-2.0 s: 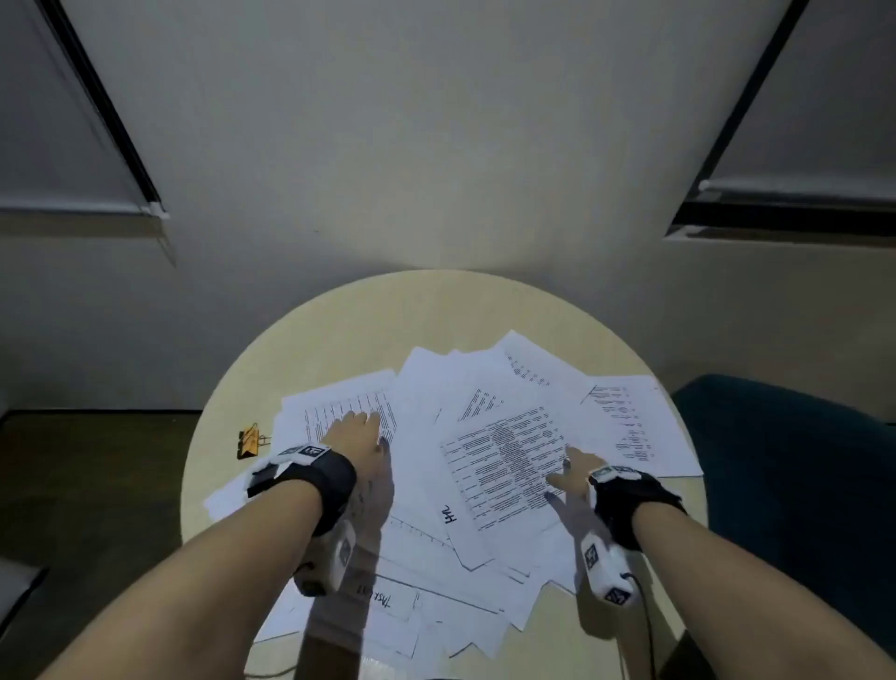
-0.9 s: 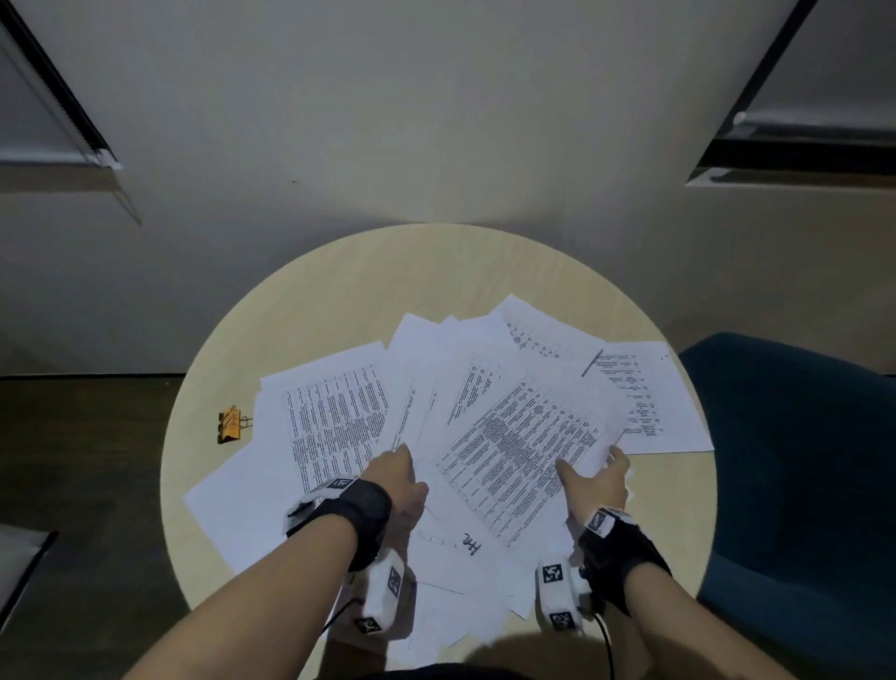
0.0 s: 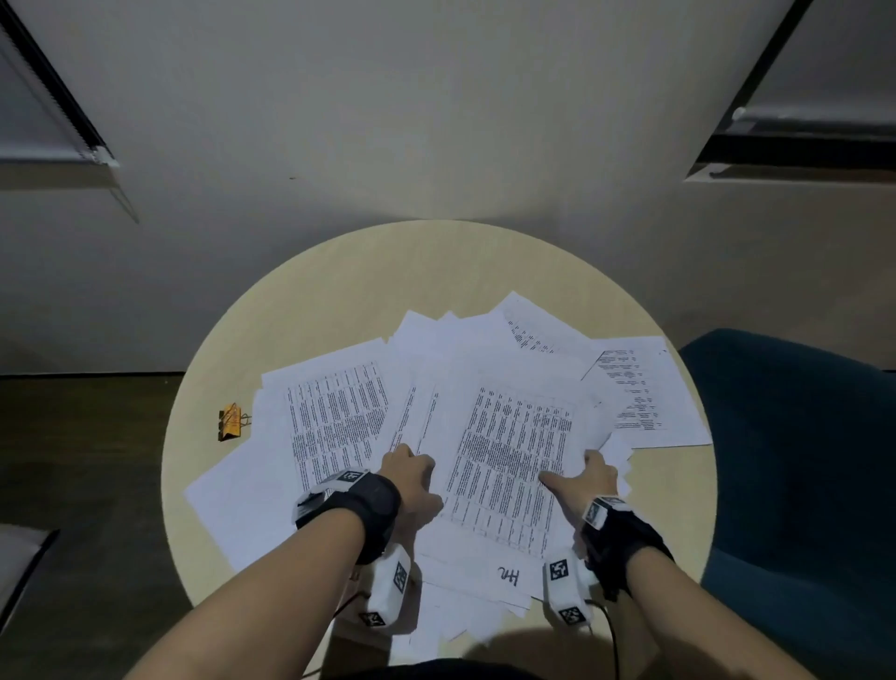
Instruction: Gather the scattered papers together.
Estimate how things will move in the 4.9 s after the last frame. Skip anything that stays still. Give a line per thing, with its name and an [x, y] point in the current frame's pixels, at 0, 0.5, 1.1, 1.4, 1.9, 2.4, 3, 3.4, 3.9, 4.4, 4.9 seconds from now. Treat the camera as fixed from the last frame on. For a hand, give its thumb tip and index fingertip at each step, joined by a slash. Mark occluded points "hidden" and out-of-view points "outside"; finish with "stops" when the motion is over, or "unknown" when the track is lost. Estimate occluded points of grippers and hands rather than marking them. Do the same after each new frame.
stack of printed papers: [511, 470] [580, 474] [542, 464] [600, 461] [503, 500] [493, 441] [479, 394] [495, 392] [510, 407] [509, 405] [503, 466]
left hand: [429, 496]/[430, 477] [420, 493]/[410, 479] [433, 497]/[431, 477] [414, 493]/[392, 454] [445, 475]/[423, 468] [422, 414]/[435, 394] [413, 389]/[409, 342] [436, 391]/[424, 363] [443, 391]/[436, 374] [446, 422]/[439, 397] [367, 466]/[363, 457]
right hand: [541, 473]/[580, 456] [616, 495]/[625, 511] [559, 498]/[588, 512] [613, 511]/[631, 524] [534, 545]/[557, 515] [520, 478]/[528, 467] [535, 396]/[542, 385] [545, 409]/[557, 389] [568, 424]/[582, 404] [549, 446]/[551, 444] [550, 481]/[557, 482]

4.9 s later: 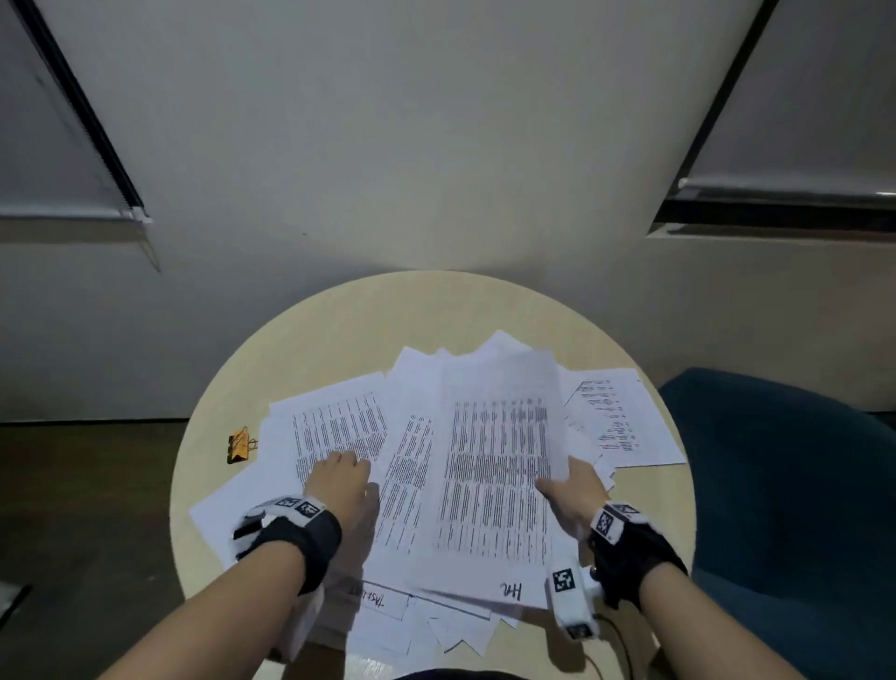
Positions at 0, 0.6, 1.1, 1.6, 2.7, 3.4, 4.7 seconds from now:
stack of printed papers: [494, 477] [454, 499] [487, 502] [486, 502] [482, 354] [482, 365] [400, 484]
printed table sheet: [336, 432] [336, 432] [347, 425] [398, 437] hidden hidden hidden
left hand: [369, 479]/[365, 473] [396, 478]/[384, 471] [384, 478]/[371, 474] [387, 482]/[386, 480] [427, 362]/[422, 343] [451, 369]/[439, 349] [352, 488]/[345, 493]
right hand: [537, 489]/[544, 489] [484, 492]/[521, 474] [525, 486]/[534, 490] [527, 490]/[532, 494] [532, 379]/[539, 370] [530, 386]/[530, 375] [529, 480]/[581, 458]

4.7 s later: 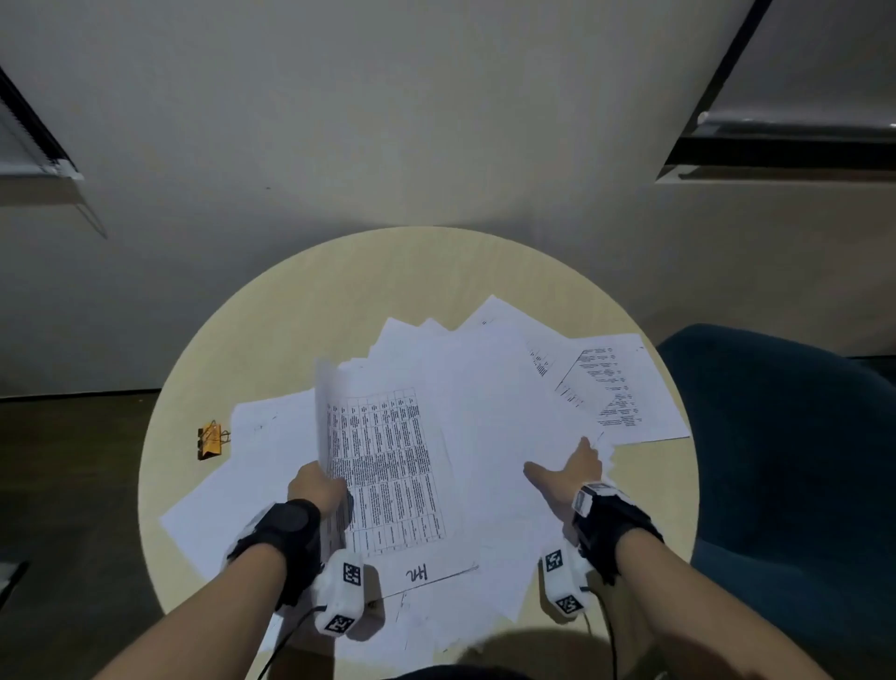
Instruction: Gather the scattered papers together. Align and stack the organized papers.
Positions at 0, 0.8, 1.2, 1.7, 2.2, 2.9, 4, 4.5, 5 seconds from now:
stack of printed papers: [389, 474] [395, 475] [356, 502] [343, 454] [396, 492] [412, 485] [456, 353] [452, 387] [451, 368]
sheet headed TASK LIST: [504, 421] [459, 359] [402, 462] [423, 478] [397, 485] [415, 476] [400, 267] hidden hidden
white printed sheet: hidden hidden hidden hidden [491, 444] [474, 398] [457, 372] hidden hidden
left hand: [338, 482]/[330, 487] [353, 485]/[353, 492] [302, 435]/[357, 450] [357, 495]/[352, 507] [346, 486]/[337, 507] [371, 480]/[343, 502] [387, 379]/[394, 367] [399, 387]/[368, 367] [401, 377]/[398, 362]
right hand: [527, 467]/[582, 439] [483, 448]/[469, 438] [429, 549]/[421, 544] [388, 557]/[402, 565] [494, 473]/[522, 431] [490, 406]/[483, 409] [513, 367]/[514, 354] [507, 382]/[521, 361] [504, 392]/[508, 369]

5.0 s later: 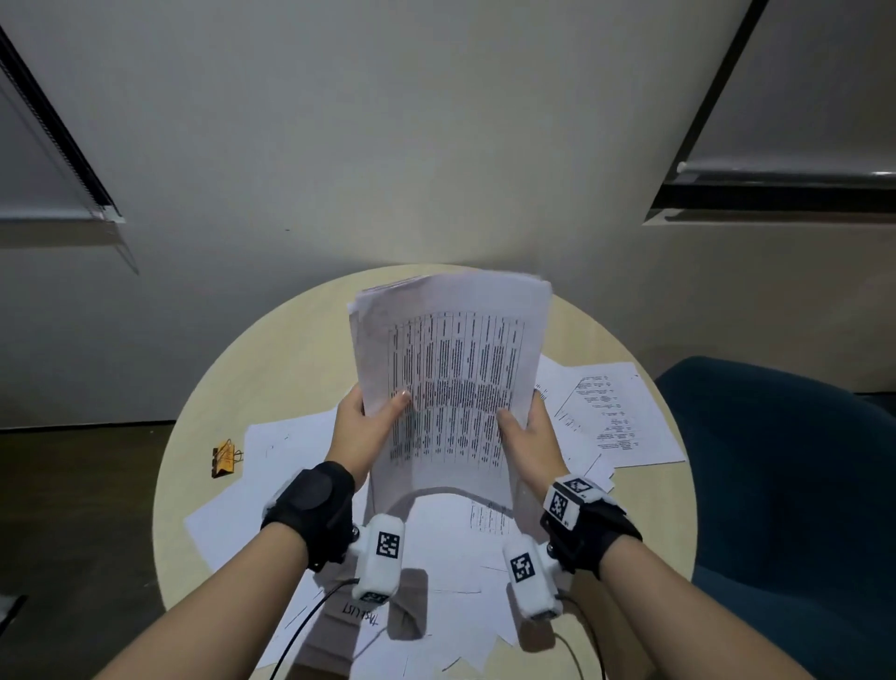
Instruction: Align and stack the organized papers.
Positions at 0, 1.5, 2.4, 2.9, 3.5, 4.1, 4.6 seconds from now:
stack of printed papers: [451, 386] [402, 500] [404, 515] [423, 541] [441, 533] [416, 522] [403, 512]
printed table sheet: [490, 373] [490, 373] [640, 360] [456, 466] [441, 531] [415, 519] [403, 506]
left hand: [405, 392]/[403, 379] [355, 530]/[348, 533] [352, 555]/[349, 554] [390, 527]/[383, 546] [362, 546]/[361, 558] [379, 527]/[341, 553] [372, 524]/[349, 567]
right hand: [501, 409]/[504, 388] [513, 441]/[549, 437] [631, 437]/[622, 423] [503, 491]/[503, 499] [507, 537]/[516, 517] [481, 461]/[501, 437] [508, 491]/[519, 487]

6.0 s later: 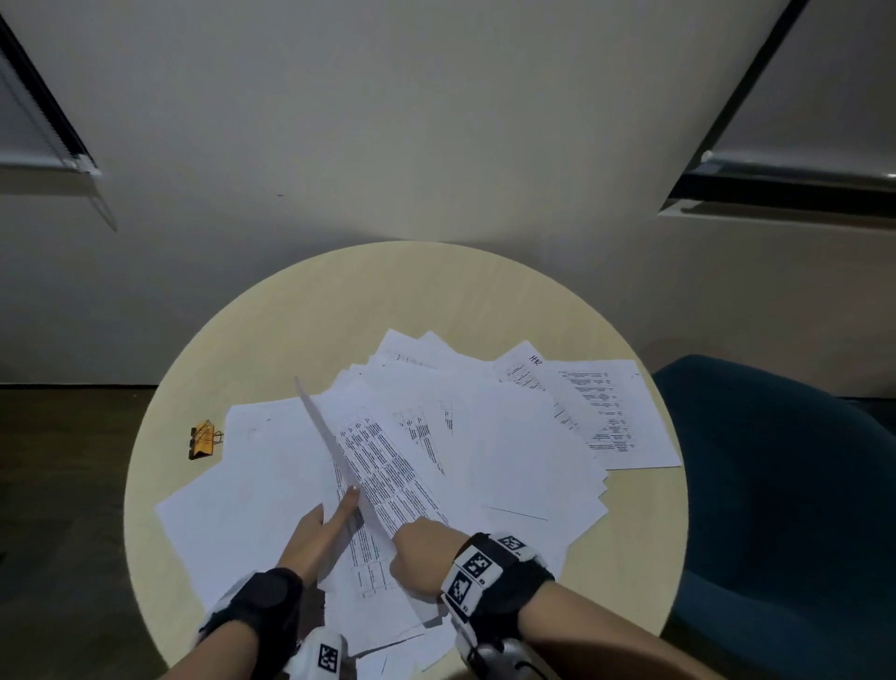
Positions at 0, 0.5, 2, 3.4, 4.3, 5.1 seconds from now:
stack of printed papers: [385, 519] [401, 505] [369, 487] [372, 514] [419, 406] [414, 382]
white printed sheet: [361, 470] [401, 499] hidden hidden hidden hidden
white printed sheet: [511, 449] [511, 449] [554, 433] [376, 511] hidden hidden
left hand: [361, 477]/[355, 498] [343, 515]/[336, 524] [306, 499]/[310, 474] [330, 517]/[322, 528] [362, 434]/[364, 421] [375, 396]/[351, 361]
right hand: [412, 556]/[422, 568] [481, 466]/[488, 428] [616, 358]/[589, 364] [440, 426]/[455, 407] [486, 402]/[483, 391] [483, 391]/[494, 381]

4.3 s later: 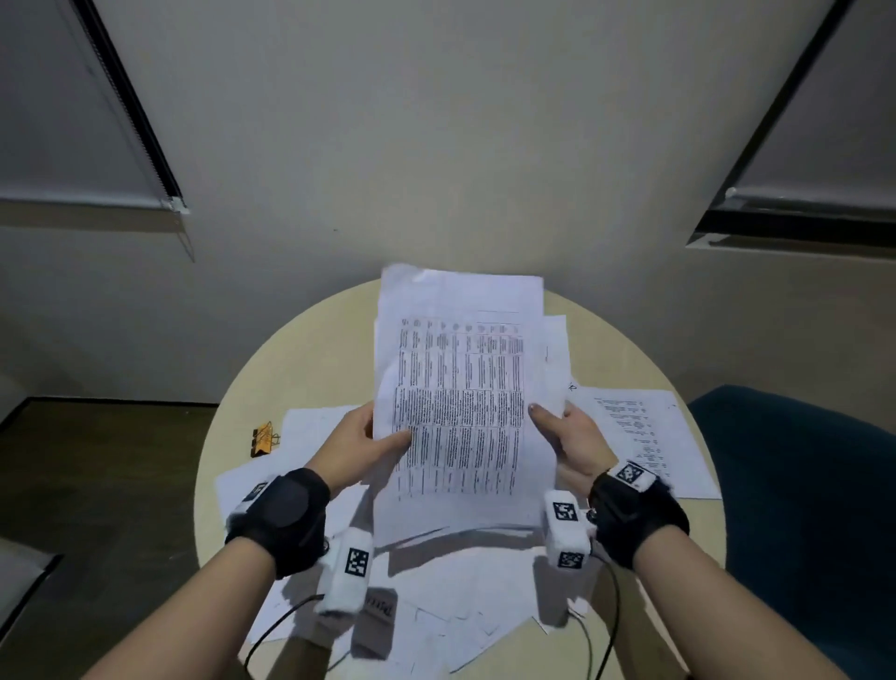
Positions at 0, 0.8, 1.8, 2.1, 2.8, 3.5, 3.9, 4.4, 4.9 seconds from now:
stack of printed papers: [462, 407] [459, 383] [481, 396] [486, 403] [469, 453] [469, 442] [477, 422] [491, 429] [451, 442]
left hand: [412, 429]/[413, 418] [427, 391]/[405, 363] [444, 398]/[441, 392] [457, 380]/[444, 371] [377, 441]/[376, 427] [396, 443]/[385, 414] [393, 431]/[393, 409] [421, 431]/[385, 357] [400, 422]/[392, 432]
right hand: [523, 405]/[519, 397] [521, 394]/[530, 386] [550, 356]/[619, 283] [548, 370]/[562, 382] [558, 480]/[557, 460] [547, 470]/[560, 445] [556, 449]/[566, 441] [592, 416]/[588, 420] [533, 359]/[539, 333]

